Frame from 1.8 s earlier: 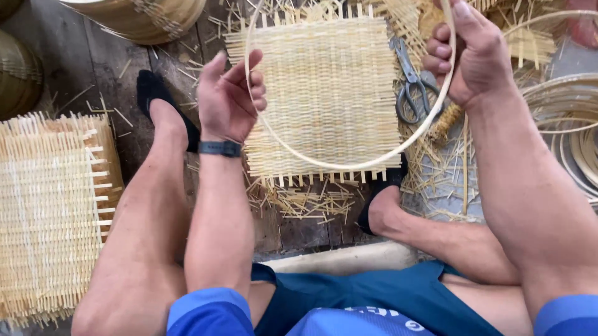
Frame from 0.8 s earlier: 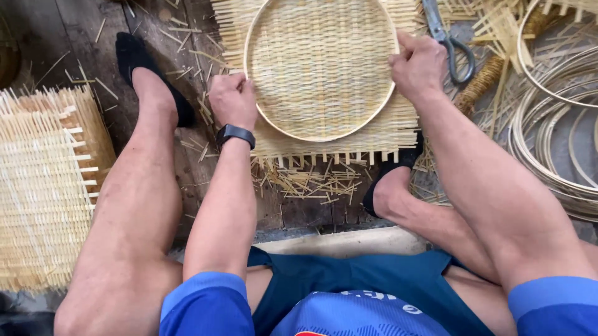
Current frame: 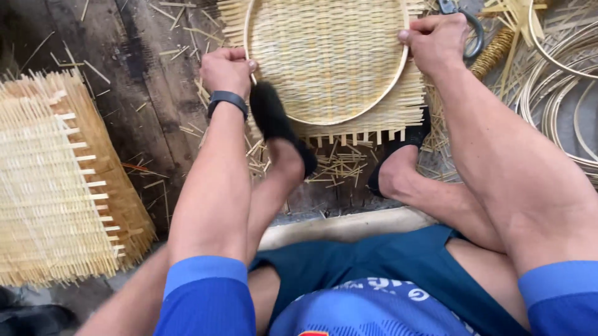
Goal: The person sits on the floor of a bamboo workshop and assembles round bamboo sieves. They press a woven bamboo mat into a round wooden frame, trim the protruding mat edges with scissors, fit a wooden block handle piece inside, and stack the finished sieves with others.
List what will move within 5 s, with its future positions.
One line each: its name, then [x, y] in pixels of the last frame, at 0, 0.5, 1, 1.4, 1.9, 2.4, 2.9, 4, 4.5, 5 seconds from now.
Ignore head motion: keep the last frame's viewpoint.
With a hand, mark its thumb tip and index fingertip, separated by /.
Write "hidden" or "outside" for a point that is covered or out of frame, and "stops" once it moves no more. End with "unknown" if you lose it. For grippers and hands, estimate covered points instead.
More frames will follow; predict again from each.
thin bamboo hoop: [326, 42] [328, 46] [325, 51] [321, 42] [319, 45] [321, 57] [315, 39] [318, 43] [349, 10] [346, 51]
woven bamboo mat: [324, 51] [324, 51] [315, 29] outside outside [320, 20] [315, 9] [320, 44] outside [346, 43]
right hand: [401, 34]/[408, 25] [404, 37]/[408, 28] [298, 140]/[294, 91] [307, 94]/[304, 65] outside outside outside [416, 63]/[421, 50] outside/[459, 1] [438, 34]/[440, 29]

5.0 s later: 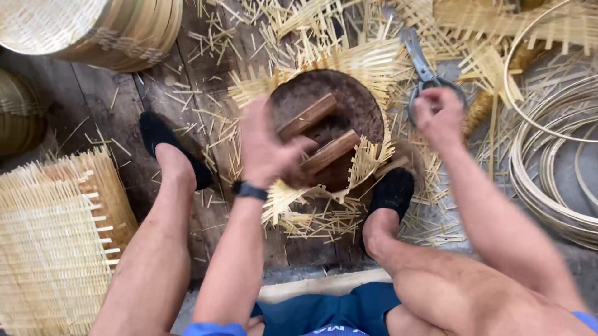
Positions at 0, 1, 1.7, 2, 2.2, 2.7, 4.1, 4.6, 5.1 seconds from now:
thin bamboo hoop: [325, 133] [297, 129] [298, 128] [299, 132] [305, 130] [308, 133] [310, 147] [305, 147] [300, 142]
woven bamboo mat: [325, 126] [294, 129] [293, 128] [295, 132] [299, 130] [304, 131] [306, 144] [299, 143] [294, 138]
dark round wooden mold with handles: [327, 131] [297, 129] [298, 128] [299, 132] [305, 129] [308, 132] [310, 147] [305, 146] [300, 142]
large metal scissors: [427, 79] [358, 129] [381, 137] [424, 148] [392, 128] [373, 101] [380, 103] [370, 102] [370, 98]
left hand: [311, 144]/[263, 97] [329, 140]/[264, 100] [327, 118]/[254, 124] [328, 121]/[254, 125] [335, 130]/[264, 116] [338, 138]/[270, 112] [316, 184]/[318, 110] [325, 126]/[256, 123] [336, 134]/[276, 109]
right hand: [418, 104]/[421, 98] [355, 148]/[367, 148] [368, 161]/[377, 165] [406, 150]/[425, 149] [388, 147]/[412, 129] [381, 113]/[403, 103] [395, 105]/[407, 98] [393, 104]/[403, 99] [382, 100]/[401, 98]

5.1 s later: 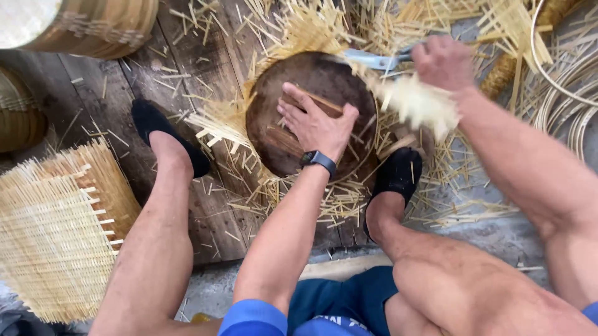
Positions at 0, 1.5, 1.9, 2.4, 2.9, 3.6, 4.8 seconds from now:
thin bamboo hoop: [311, 117] [315, 119] [315, 119] [317, 118] [314, 117] [317, 123] [316, 130]
woven bamboo mat: [304, 112] [311, 114] [311, 113] [313, 114] [312, 115] [317, 119] hidden
dark round wooden mold with handles: [311, 117] [315, 118] [315, 118] [317, 118] [314, 117] [317, 123] [316, 130]
large metal scissors: [391, 63] [390, 58] [380, 62] [377, 61] [387, 60] [369, 65] [371, 68]
left hand: [350, 106]/[283, 82] [343, 145]/[319, 85] [337, 144]/[327, 90] [342, 131]/[282, 89] [335, 150]/[302, 81] [348, 114]/[334, 96] [359, 153]/[343, 139]
right hand: [404, 64]/[426, 59] [403, 79]/[433, 43] [412, 72]/[422, 65] [406, 64]/[417, 57] [403, 64]/[426, 58] [403, 70]/[413, 62] [405, 79]/[421, 70]

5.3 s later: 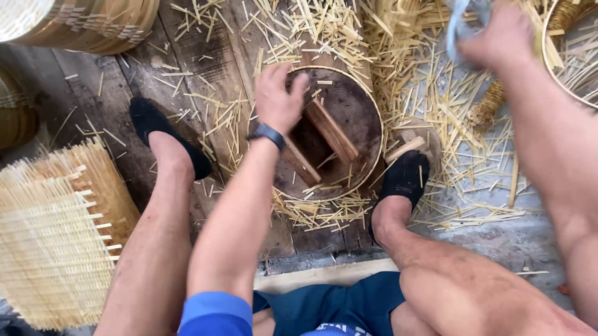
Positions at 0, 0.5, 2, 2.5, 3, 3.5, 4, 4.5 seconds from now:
thin bamboo hoop: [316, 133] [322, 134] [328, 130] [323, 100] [340, 83] [338, 88] [232, 86] [318, 81]
woven bamboo mat: hidden hidden hidden hidden [337, 76] [339, 84] [232, 88] [318, 81]
dark round wooden mold with handles: [316, 133] [322, 134] [328, 131] [323, 100] [344, 91] [352, 104] [328, 97] [326, 97]
large metal scissors: [464, 19] [456, 43] stops
left hand: [305, 76]/[294, 65] [330, 66]/[318, 67] [267, 152]/[272, 155] [317, 167]/[316, 161] [312, 159]/[280, 108] [312, 83]/[305, 53] [110, 98]/[150, 106] [261, 152]/[264, 147]
right hand: [456, 37]/[486, 20] [376, 105]/[381, 105] [392, 132]/[392, 122] [380, 138]/[377, 137] [331, 124]/[338, 86] [366, 132]/[374, 91] [367, 150]/[361, 132] [373, 168]/[367, 162]

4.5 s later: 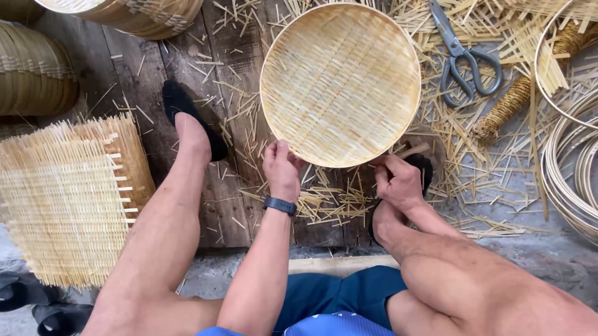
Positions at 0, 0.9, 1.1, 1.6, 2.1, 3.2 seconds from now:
thin bamboo hoop: [340, 85] outside outside outside outside hidden
woven bamboo mat: [340, 85] outside outside outside outside hidden
woven bamboo mat: [64, 207] [64, 207] [64, 207] [64, 207] [64, 207] [236, 67]
left hand: [282, 142]/[284, 139] outside [117, 3]/outside outside [129, 16]/outside [272, 146]/[290, 111]
right hand: [383, 165]/[377, 159] [386, 169]/[381, 164] [385, 168]/[380, 163] [386, 170]/[382, 165] [386, 168]/[381, 162] [446, 118]/[422, 116]

